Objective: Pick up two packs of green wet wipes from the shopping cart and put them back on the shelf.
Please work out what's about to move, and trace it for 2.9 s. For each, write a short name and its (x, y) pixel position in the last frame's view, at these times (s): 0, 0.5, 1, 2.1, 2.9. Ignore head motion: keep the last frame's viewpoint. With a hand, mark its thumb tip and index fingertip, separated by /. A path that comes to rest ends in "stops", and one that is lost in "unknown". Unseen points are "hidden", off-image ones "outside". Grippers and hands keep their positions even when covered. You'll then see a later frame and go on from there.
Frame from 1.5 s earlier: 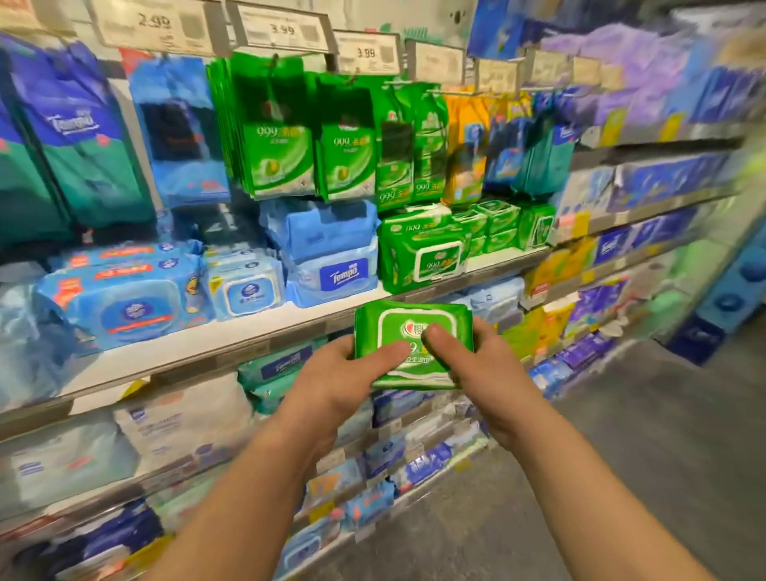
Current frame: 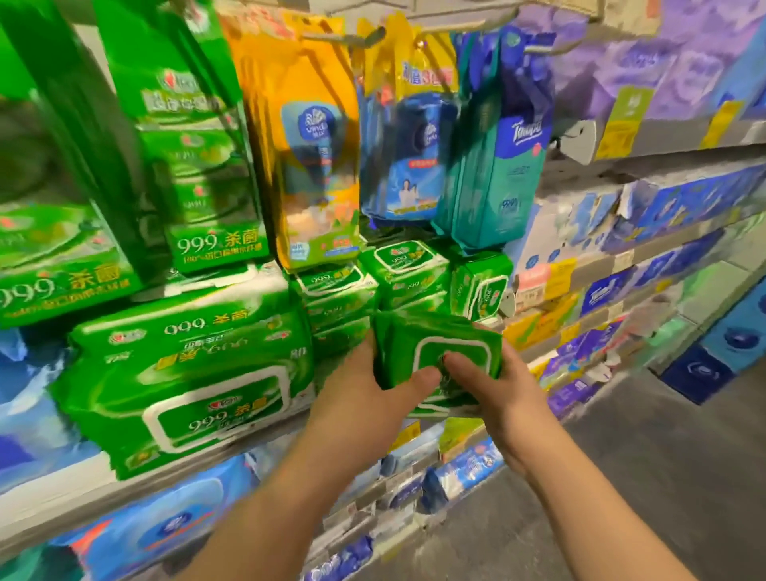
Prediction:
small green wet wipes pack: (440, 363) (407, 330) (401, 347) (448, 312) (429, 315)
small green wet wipes pack: (401, 335) (377, 306) (373, 319) (358, 337) (357, 337)
left hand: (441, 361)/(414, 339) (406, 356)/(392, 322) (400, 350)/(342, 303) (373, 342)/(369, 295) (384, 374)/(369, 330)
right hand: (436, 368)/(451, 336) (412, 337)/(412, 291) (402, 366)/(399, 316) (440, 328)/(446, 280) (420, 339)/(404, 301)

